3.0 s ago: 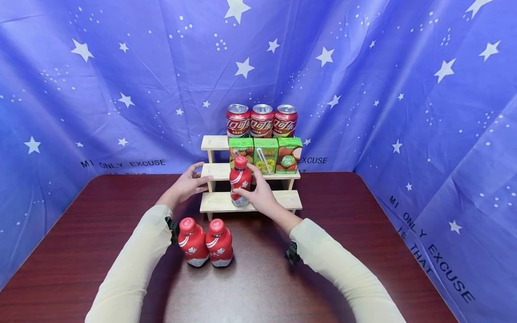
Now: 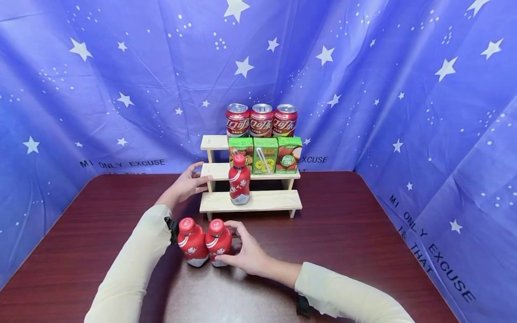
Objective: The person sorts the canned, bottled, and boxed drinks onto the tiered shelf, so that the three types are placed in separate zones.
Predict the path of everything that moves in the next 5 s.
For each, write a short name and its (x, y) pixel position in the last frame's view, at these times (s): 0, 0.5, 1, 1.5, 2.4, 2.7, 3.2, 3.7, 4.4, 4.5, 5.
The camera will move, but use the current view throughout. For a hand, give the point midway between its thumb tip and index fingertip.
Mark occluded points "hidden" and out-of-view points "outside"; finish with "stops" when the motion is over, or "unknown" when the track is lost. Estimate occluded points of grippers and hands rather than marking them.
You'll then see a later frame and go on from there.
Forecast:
red drink bottle: (218, 243) (226, 236) (240, 222) (252, 211) (265, 187) (266, 183) (266, 181) stops
right hand: (221, 242) (230, 235) (244, 221) (256, 209) (270, 186) (270, 181) (270, 178) (268, 176) (272, 184) (273, 186) (264, 199)

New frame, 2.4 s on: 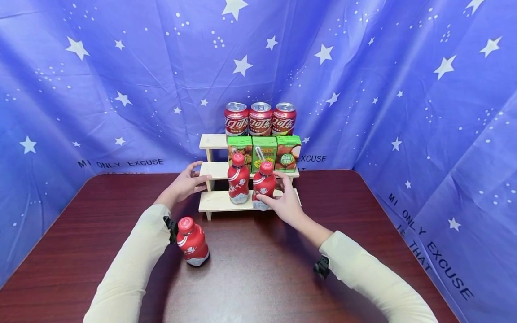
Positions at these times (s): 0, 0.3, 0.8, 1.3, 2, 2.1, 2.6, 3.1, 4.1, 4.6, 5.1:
right hand: (269, 185) (269, 180) (269, 177) (267, 175) (271, 183) (272, 185) (263, 198) (238, 216) (201, 239) (190, 241) (188, 241)

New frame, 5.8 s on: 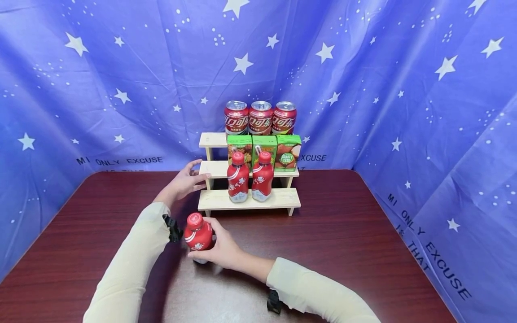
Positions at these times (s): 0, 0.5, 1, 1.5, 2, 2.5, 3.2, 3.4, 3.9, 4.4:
red drink bottle: (199, 237) (210, 235) (224, 228) (237, 227) (253, 221) (266, 214) (288, 196) (292, 192) (293, 186) (288, 179)
right hand: (196, 238) (206, 234) (221, 229) (235, 228) (250, 221) (264, 213) (285, 195) (290, 191) (293, 184) (288, 175)

